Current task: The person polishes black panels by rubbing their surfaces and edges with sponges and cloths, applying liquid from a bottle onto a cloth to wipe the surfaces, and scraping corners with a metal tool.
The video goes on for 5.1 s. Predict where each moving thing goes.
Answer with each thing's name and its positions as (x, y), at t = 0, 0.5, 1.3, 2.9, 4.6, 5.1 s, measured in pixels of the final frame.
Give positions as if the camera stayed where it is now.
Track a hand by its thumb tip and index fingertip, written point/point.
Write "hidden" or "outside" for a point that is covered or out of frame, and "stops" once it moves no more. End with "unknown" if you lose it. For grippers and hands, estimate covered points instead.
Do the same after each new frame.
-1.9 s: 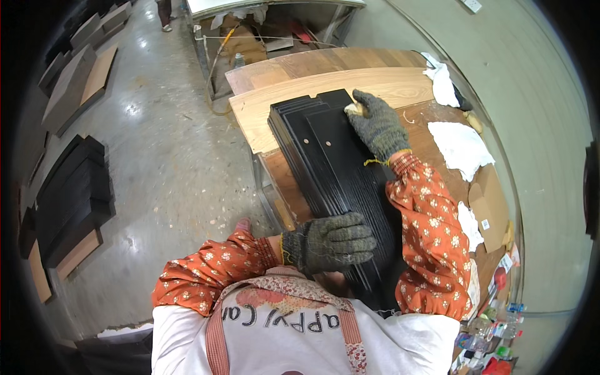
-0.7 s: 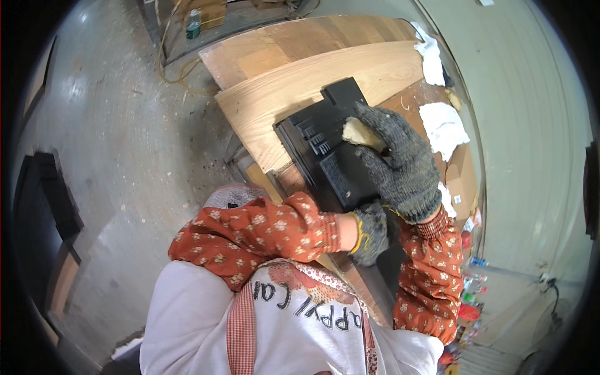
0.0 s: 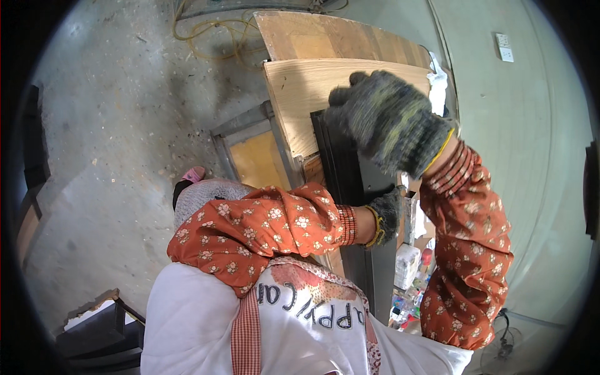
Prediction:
small yellowish sponge: (423, 152) (439, 163) (414, 251) (396, 288) stops
stained white cloth: hidden hidden hidden (379, 340) (391, 297) (388, 177)
left hand: (374, 230)/(380, 224) (360, 167)/(380, 162) (336, 162)/(355, 146) (383, 302)/(390, 295) (391, 296)/(407, 297) (387, 182)/(396, 164)
right hand: (348, 129)/(338, 121) (429, 172)/(449, 150) (405, 252)/(418, 248) (380, 317)/(382, 319) (388, 253)/(403, 236) (385, 265)/(398, 248)

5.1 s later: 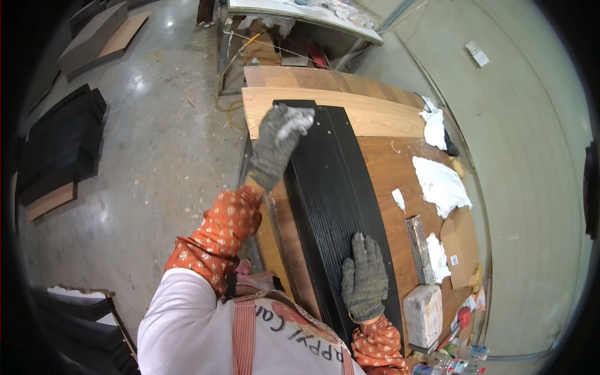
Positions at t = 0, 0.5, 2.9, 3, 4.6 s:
stained white cloth: (296, 122) (279, 98) (242, 164) (244, 170) (373, 256)
plastic bottle with blue label: (432, 374) (432, 374) (432, 374) (432, 374) (432, 248)
left hand: (297, 127)/(300, 110) (273, 108)/(272, 92) (225, 116)/(243, 116) (229, 120)/(247, 120) (378, 216)/(391, 217)
right hand: (347, 263)/(361, 237) (324, 250)/(354, 212) (451, 345)/(459, 348) (453, 345)/(461, 347) (422, 245)/(443, 235)

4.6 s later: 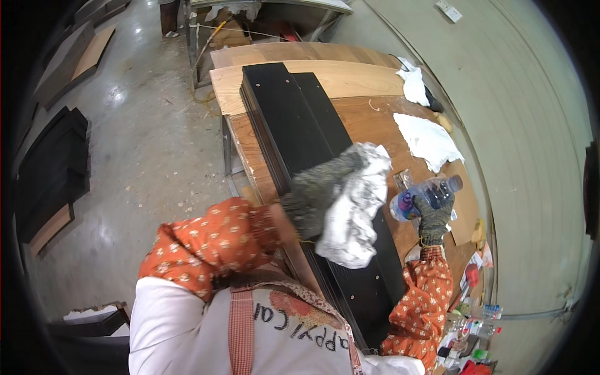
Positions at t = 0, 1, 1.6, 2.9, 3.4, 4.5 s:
stained white cloth: (356, 206) (295, 154) (239, 60) (235, 62) (237, 47) (296, 65)
plastic bottle with blue label: (424, 198) (417, 209) stops
left hand: (353, 163)/(368, 163) (299, 176)/(298, 145) (250, 54)/(252, 48) (239, 51)/(242, 47) (240, 46)/(242, 34) (293, 69)/(293, 61)
right hand: (413, 197)/(434, 185) (300, 204)/(318, 150) (301, 214)/(321, 151) (301, 217)/(316, 157) (297, 214)/(315, 154) (295, 196)/(318, 150)

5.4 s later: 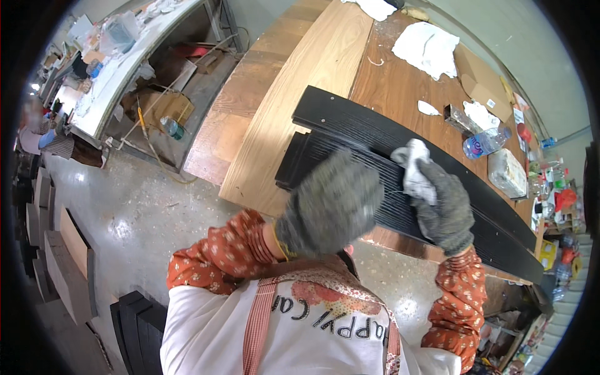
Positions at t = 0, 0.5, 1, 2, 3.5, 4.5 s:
stained white cloth: (416, 171) (298, 131) (278, 175) (312, 154) (475, 197) (518, 267)
left hand: (360, 229)/(380, 186) (376, 232)/(393, 215) (386, 236)/(402, 220) (374, 232)/(385, 219) (377, 226)/(425, 187) (381, 233)/(428, 185)
right hand: (414, 203)/(422, 163) (306, 146)/(295, 126) (272, 183)/(268, 167) (279, 183)/(281, 178) (471, 216)/(469, 205) (515, 271)/(515, 271)

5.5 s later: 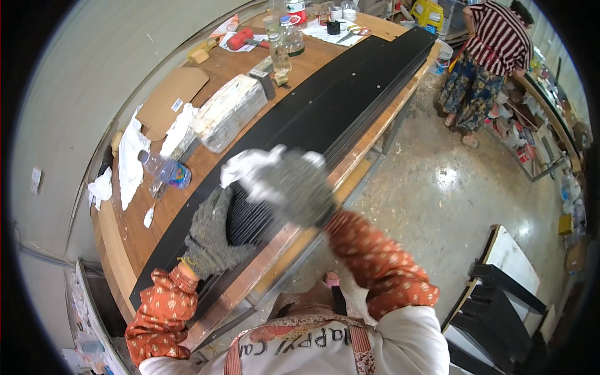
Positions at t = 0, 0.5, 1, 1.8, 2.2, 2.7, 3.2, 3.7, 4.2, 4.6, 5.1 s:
stained white cloth: (255, 171) (252, 137) (339, 59) (274, 110) (164, 237) (171, 235) (141, 270) (352, 48) (324, 76) (332, 65) (413, 32)
left hand: (250, 246)/(227, 189) (252, 248)/(225, 192) (254, 252)/(219, 191) (227, 251)/(188, 255) (229, 245)/(202, 252) (223, 245)/(207, 239) (236, 295)/(237, 309) (226, 257)/(195, 257) (310, 170)/(277, 124) (309, 166)/(275, 124) (306, 166)/(281, 119)
right hand: (267, 191)/(256, 184) (262, 178)/(242, 159) (345, 67)/(342, 60) (310, 106)/(282, 103) (199, 226)/(175, 229) (201, 218)/(184, 222) (167, 272)/(168, 267) (357, 50)/(360, 50) (329, 88)/(325, 92) (317, 95)/(310, 93) (407, 50)/(402, 39)

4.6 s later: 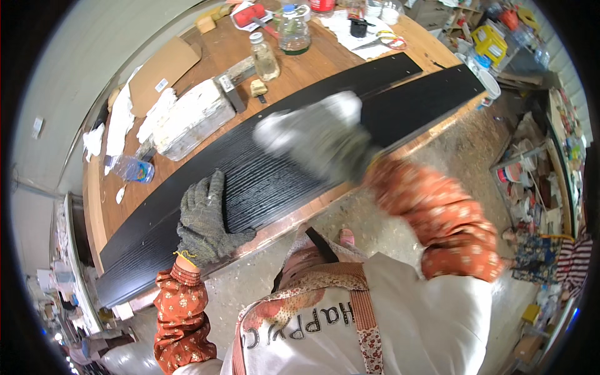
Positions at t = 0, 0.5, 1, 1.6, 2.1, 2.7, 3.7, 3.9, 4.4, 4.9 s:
stained white cloth: (302, 122) (463, 86) (439, 78) (327, 113) (324, 108) (287, 139) (477, 64) (478, 64) (401, 59) (401, 59)
long black panel: (258, 187) (258, 187) (258, 187) (258, 187) (258, 187) (258, 187) (258, 187) (258, 187) (204, 231) (228, 247)
left hand: (248, 229)/(220, 173) (244, 229)/(226, 171) (286, 209)/(277, 148) (293, 209)/(274, 140) (304, 203)/(279, 130) (300, 205)/(278, 135) (280, 205)/(250, 140) (282, 214)/(251, 147) (266, 228)/(246, 164) (213, 264)/(190, 242)
right hand: (284, 143)/(277, 136) (447, 103)/(447, 86) (434, 90)/(430, 77) (336, 145)/(310, 126) (298, 126)/(275, 129) (296, 136)/(302, 138) (473, 68)/(470, 62) (470, 55)/(465, 46) (377, 162)/(333, 123) (380, 175)/(340, 155)

